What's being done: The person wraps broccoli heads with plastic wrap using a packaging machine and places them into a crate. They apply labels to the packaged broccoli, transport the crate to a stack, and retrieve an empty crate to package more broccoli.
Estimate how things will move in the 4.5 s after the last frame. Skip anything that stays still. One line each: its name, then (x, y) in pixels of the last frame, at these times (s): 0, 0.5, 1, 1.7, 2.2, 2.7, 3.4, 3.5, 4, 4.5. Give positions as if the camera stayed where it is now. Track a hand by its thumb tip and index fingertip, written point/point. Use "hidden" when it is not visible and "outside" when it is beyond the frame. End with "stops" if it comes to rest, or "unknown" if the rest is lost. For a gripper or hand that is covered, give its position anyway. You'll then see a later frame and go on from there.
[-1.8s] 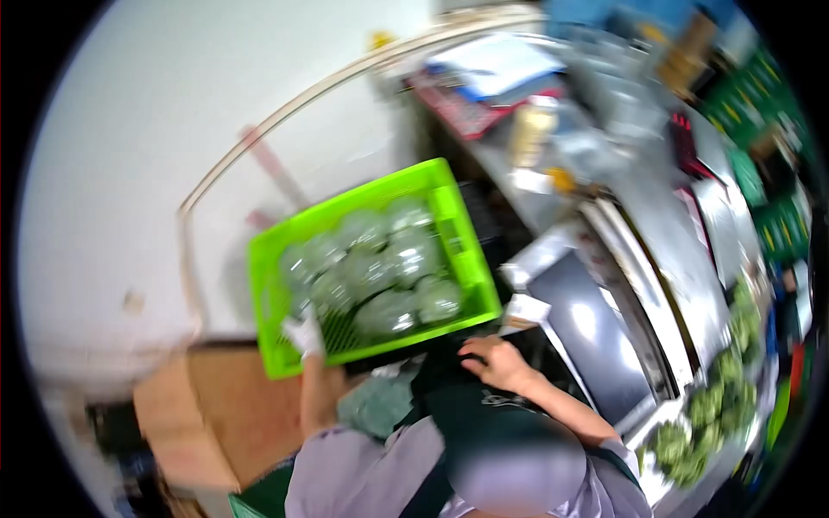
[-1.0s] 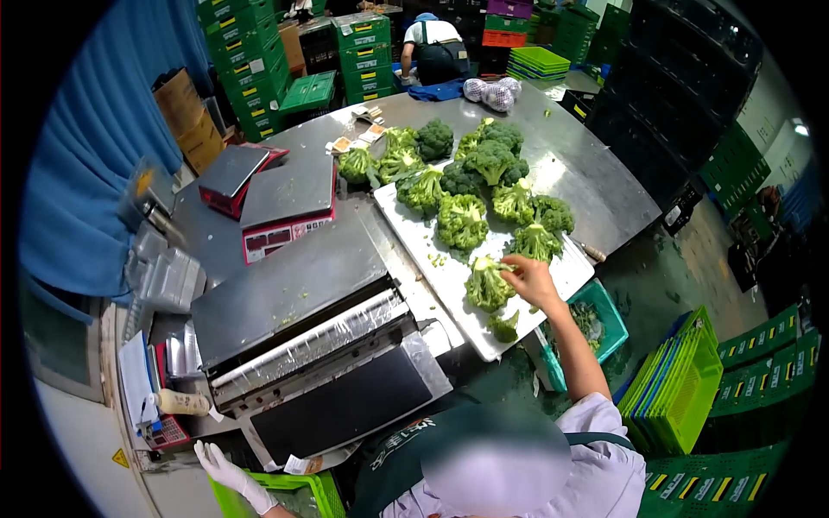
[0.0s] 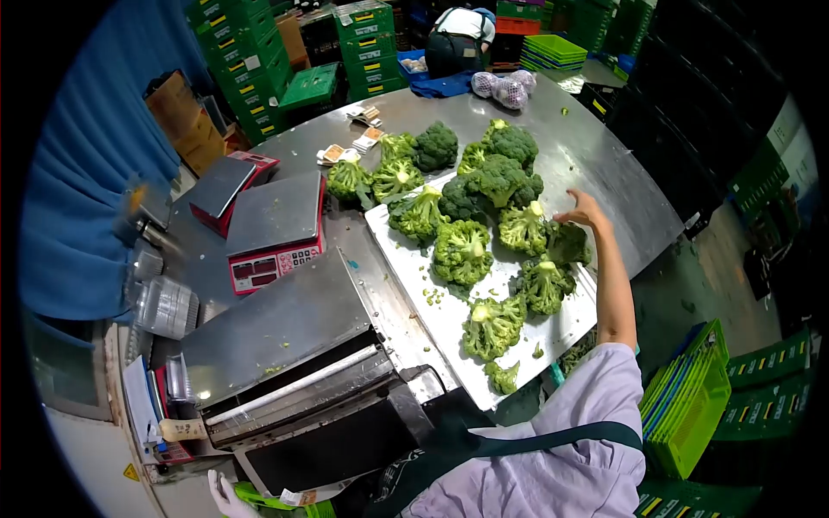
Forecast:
broccoli head: (566, 242) (569, 238) (478, 199) (271, 226) (266, 227) (257, 225) (234, 342) (217, 358) (241, 339) (217, 360)
left hand: (220, 480)/(211, 471) (221, 468)/(213, 459) (224, 459)/(218, 450) (240, 490)/(234, 484) (240, 490)/(234, 483) (246, 503)/(240, 497) (234, 418)/(206, 402) (240, 389)/(211, 372) (292, 502)/(294, 496) (243, 444)/(245, 432)
right hand: (554, 221)/(567, 189) (574, 240)/(585, 222) (503, 194)/(513, 174) (271, 226)/(280, 188) (282, 241)/(269, 195) (267, 217)/(275, 198) (238, 317)/(260, 318) (239, 317)/(260, 315) (244, 310)/(259, 307) (308, 384)/(290, 384)

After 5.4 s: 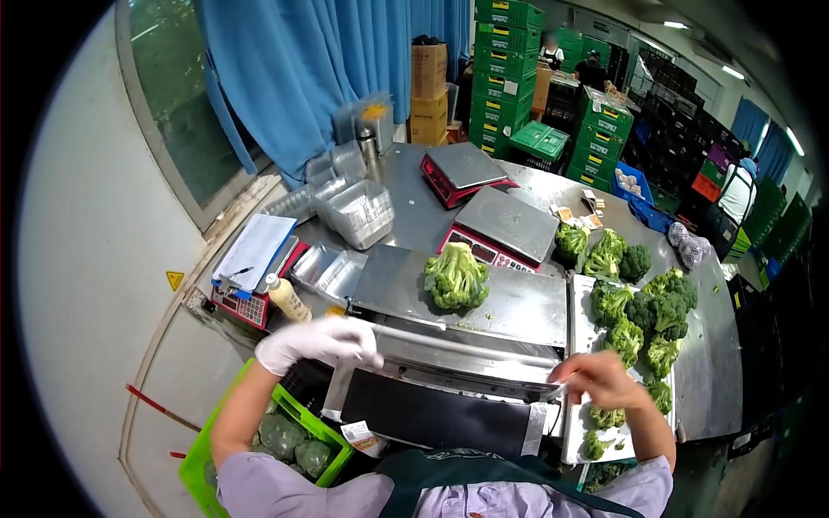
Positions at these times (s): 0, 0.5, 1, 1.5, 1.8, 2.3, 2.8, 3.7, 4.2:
broccoli head: (456, 278) (457, 275) (456, 371) (450, 439) (445, 443) (455, 447) (457, 499) (436, 479) (271, 495)
left hand: (368, 346)/(363, 352) (439, 300)/(436, 255) (433, 381)/(431, 365) (403, 418)/(414, 453) (379, 420)/(375, 440) (434, 423)/(436, 423) (464, 465)/(476, 469) (438, 494)/(425, 437) (281, 495)/(277, 474)
right hand: (563, 373)/(557, 377) (467, 315)/(485, 261) (480, 396)/(491, 365) (485, 415)/(484, 443) (516, 429)/(521, 451) (489, 436)/(491, 431) (456, 407)/(458, 392) (438, 406)/(440, 437) (296, 492)/(275, 455)

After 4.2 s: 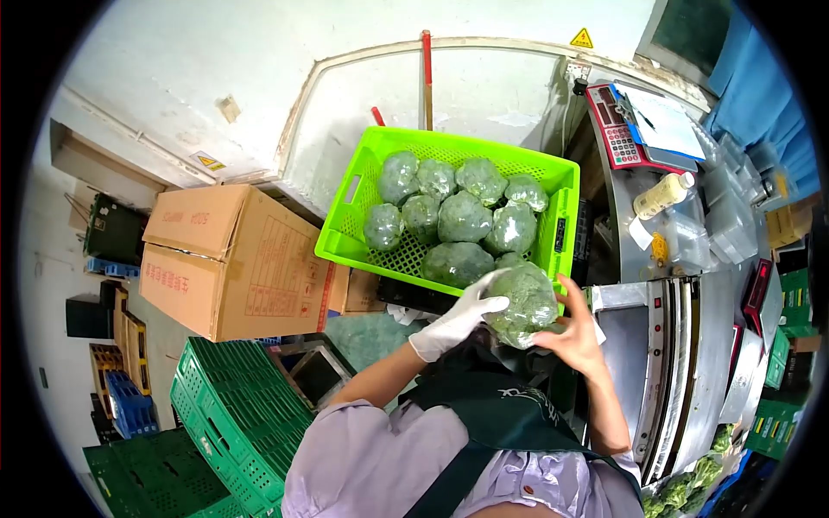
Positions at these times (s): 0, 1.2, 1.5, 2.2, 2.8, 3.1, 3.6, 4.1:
broccoli head: (521, 304) (398, 240) (399, 237) hidden hidden hidden hidden hidden
broccoli head: outside outside outside outside outside outside outside (727, 452)
plastic-wrapped broccoli head: (382, 225) (384, 203) (385, 206) hidden hidden hidden hidden hidden
left hand: (509, 304)/(517, 276) (388, 229)/(371, 194) (384, 229)/(370, 196) (609, 251)/(613, 240) (698, 375)/(702, 371) (686, 356)/(688, 349) (686, 356)/(687, 352) (681, 348)/(685, 345)
right hand: (537, 329)/(562, 279) (412, 253)/(407, 230) (436, 265)/(437, 243) (612, 493)/(620, 485) outside outside outside (729, 462)/(737, 465)

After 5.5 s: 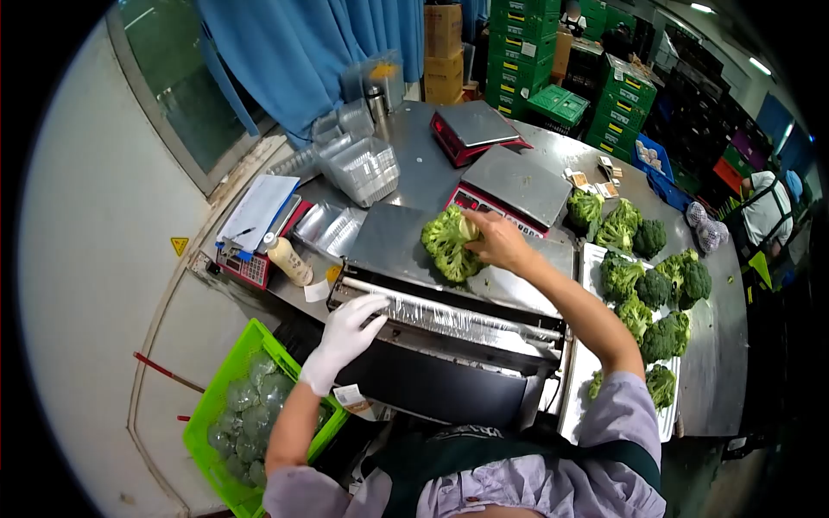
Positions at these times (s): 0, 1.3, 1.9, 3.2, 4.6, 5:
broccoli head: (453, 243) (456, 243) (440, 364) (433, 412) (306, 502) outside
left hand: (381, 317)/(385, 304) (430, 268)/(435, 217) (423, 381)/(420, 345) (416, 385)/(417, 379) (309, 426)/(329, 408) outside/(394, 501)
right hand: (472, 247)/(468, 212) (474, 283)/(494, 225) (476, 360)/(487, 352) (473, 411)/(477, 409) (340, 445)/(339, 468) (389, 496)/(384, 503)

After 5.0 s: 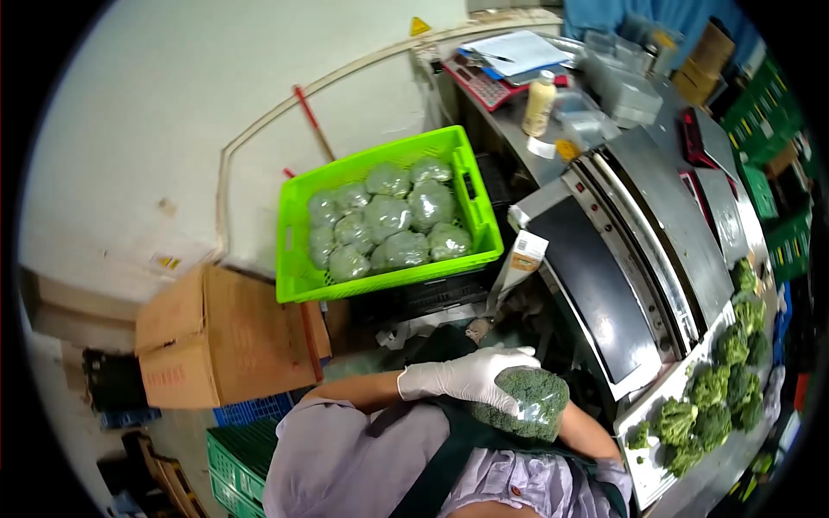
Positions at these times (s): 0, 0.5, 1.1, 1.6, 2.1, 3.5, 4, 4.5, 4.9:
broccoli head: (348, 263) (348, 263) (348, 263) (347, 261) (343, 257) (313, 216) (306, 218) stops
broccoli head: (522, 401) (471, 390) (288, 264) (298, 263) (300, 263) (309, 258) (313, 261) (308, 252) (304, 251)
plastic-wrapped broccoli head: (323, 246) (323, 246) (323, 246) (323, 246) (323, 246) (323, 246) (323, 246) (355, 264) (358, 262)
left hand: (514, 419)/(539, 367) (450, 370)/(468, 363) (280, 255)/(279, 257) (298, 257)/(290, 261) (304, 258)/(289, 258) (300, 252)/(297, 256) (300, 255)/(300, 258) (322, 266)/(302, 238) (311, 263)/(299, 241)
right hand: (505, 362)/(490, 366) (529, 369)/(519, 375) (357, 274)/(366, 268) (337, 259)/(356, 243) (335, 252)/(348, 231) (315, 214)/(331, 199) (300, 217)/(319, 203) (338, 269)/(346, 243) (351, 257)/(360, 241)

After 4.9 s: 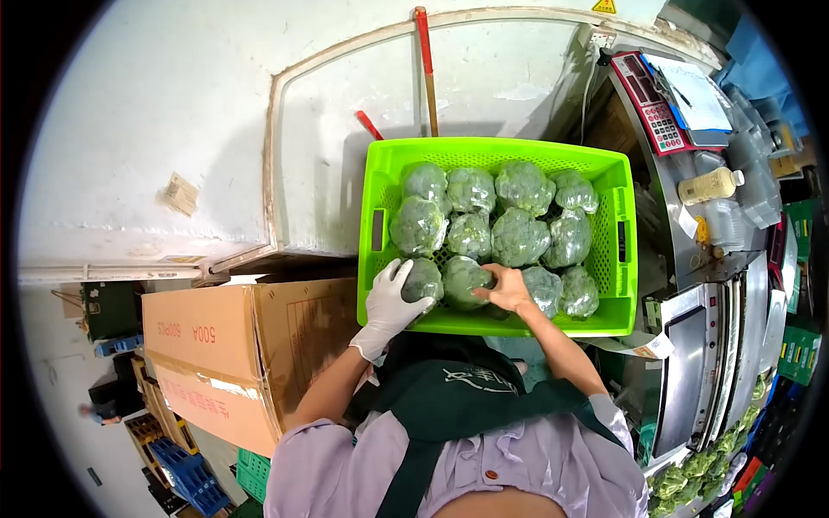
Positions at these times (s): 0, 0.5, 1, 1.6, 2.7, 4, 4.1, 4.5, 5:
broccoli head: (418, 225) (418, 225) (418, 225) (426, 232) (431, 239) (425, 227) (424, 231) stops
plastic-wrapped broccoli head: (425, 184) (425, 184) (425, 184) (425, 184) (425, 184) (417, 169) (414, 170) (427, 179) (425, 178)
left hand: (429, 301)/(410, 262) (439, 293)/(425, 261) (439, 281)/(429, 264) (451, 250)/(446, 224) (441, 254)/(407, 218) (438, 231)/(416, 203) (436, 233)/(414, 205) (448, 188)/(435, 159) (432, 193)/(396, 163)
right hand: (476, 292)/(485, 267) (490, 291)/(499, 270) (481, 290)/(495, 266) (451, 291)/(455, 259) (493, 297)/(502, 270) (407, 184)/(431, 150) (414, 189)/(438, 153) (555, 321)/(562, 307) (502, 264)/(510, 246)

